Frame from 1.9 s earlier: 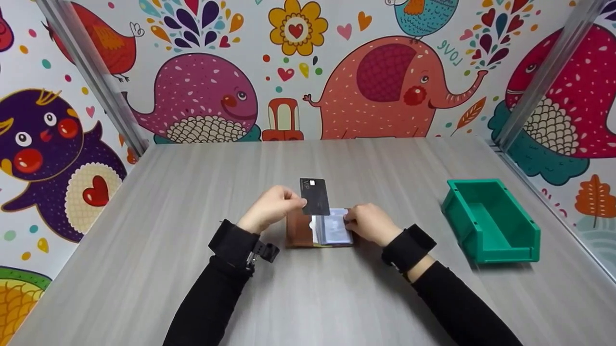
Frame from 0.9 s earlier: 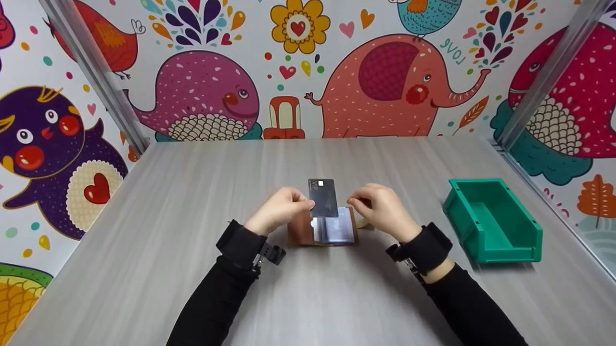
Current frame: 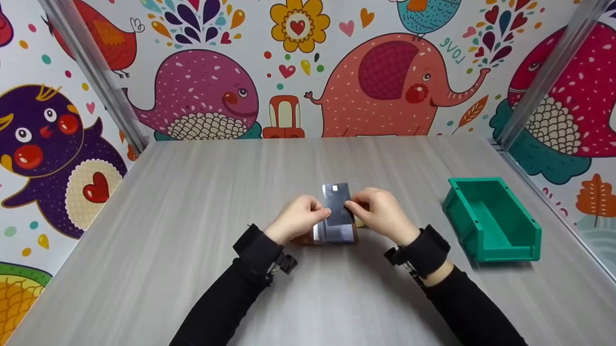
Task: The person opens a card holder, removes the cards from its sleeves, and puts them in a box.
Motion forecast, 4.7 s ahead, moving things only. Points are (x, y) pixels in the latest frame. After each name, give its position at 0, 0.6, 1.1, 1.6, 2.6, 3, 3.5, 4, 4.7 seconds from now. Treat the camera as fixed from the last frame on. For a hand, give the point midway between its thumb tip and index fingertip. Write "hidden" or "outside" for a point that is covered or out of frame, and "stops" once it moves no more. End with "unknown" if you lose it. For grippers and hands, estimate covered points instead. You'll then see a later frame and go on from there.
black chip card: (337, 204) (345, 204) (384, 193) (417, 187) (484, 186) (494, 191) (488, 201) (482, 206) (484, 210)
left hand: (325, 220) (326, 221) (299, 216) (289, 225) (288, 232) stops
right hand: (349, 212) (358, 212) (395, 202) (427, 196) (497, 196) (508, 199) (499, 206) (491, 210) (491, 217)

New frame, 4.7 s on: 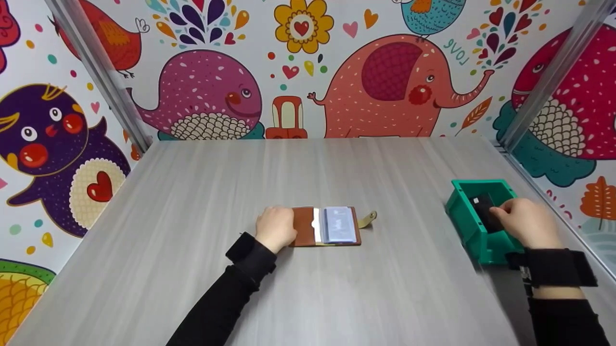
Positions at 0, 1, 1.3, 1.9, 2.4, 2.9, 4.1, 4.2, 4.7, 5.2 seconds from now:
black chip card: (487, 212) hidden hidden (491, 237) stops
right hand: (495, 219) (479, 204) (463, 204) (412, 212) (382, 218) (363, 217) (348, 216) (347, 216) (349, 221) (343, 222)

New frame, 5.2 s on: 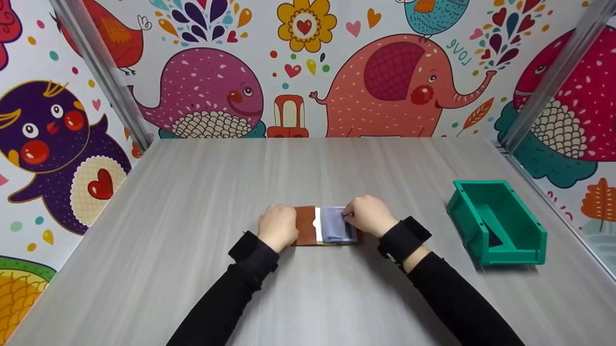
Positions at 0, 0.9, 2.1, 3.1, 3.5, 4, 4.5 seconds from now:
left hand: (293, 232) (292, 233) (320, 229) (318, 235) (317, 234) (317, 235) (311, 232)
right hand: (344, 221) (334, 226) (334, 227) (335, 227) (334, 228) (334, 229) (340, 230)

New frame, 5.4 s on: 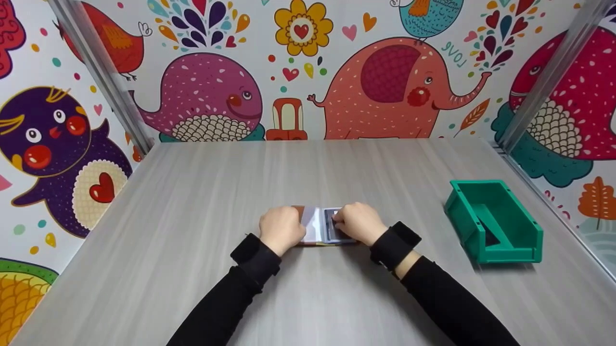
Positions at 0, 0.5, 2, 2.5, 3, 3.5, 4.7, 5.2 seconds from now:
left hand: (293, 233) (294, 234) (292, 232) (291, 231) (291, 231) (291, 230) (293, 232) (306, 231)

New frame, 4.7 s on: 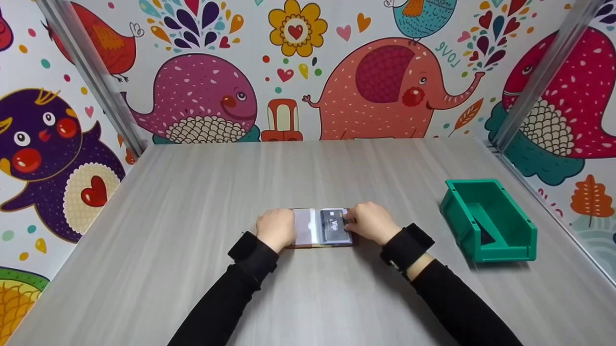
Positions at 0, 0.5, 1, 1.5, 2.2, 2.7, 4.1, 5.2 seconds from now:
black VIP card: (334, 226) (334, 226) (334, 225) (334, 226) (334, 226) (333, 226) (316, 223) (316, 201)
left hand: (289, 233) (302, 232) (317, 234) (319, 235) (320, 235) (320, 234) (305, 235) (297, 217)

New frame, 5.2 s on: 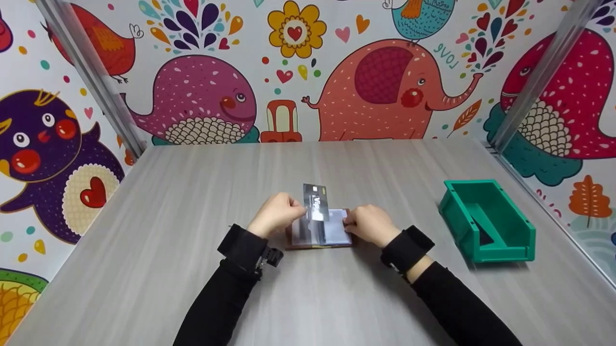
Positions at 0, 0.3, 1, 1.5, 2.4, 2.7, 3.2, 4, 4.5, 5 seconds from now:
black VIP card: (316, 202) (320, 201) (322, 202) (327, 205) (330, 205) (331, 205) (342, 200) (404, 182) (456, 181) (486, 189)
left hand: (296, 218) (302, 217) (305, 220) (311, 223) (316, 224) (317, 224) (304, 225) (293, 239) stops
right hand: (345, 232) (346, 230) (346, 214) (340, 220) (342, 221) (344, 221) (357, 214) (416, 198) (468, 196) (499, 203)

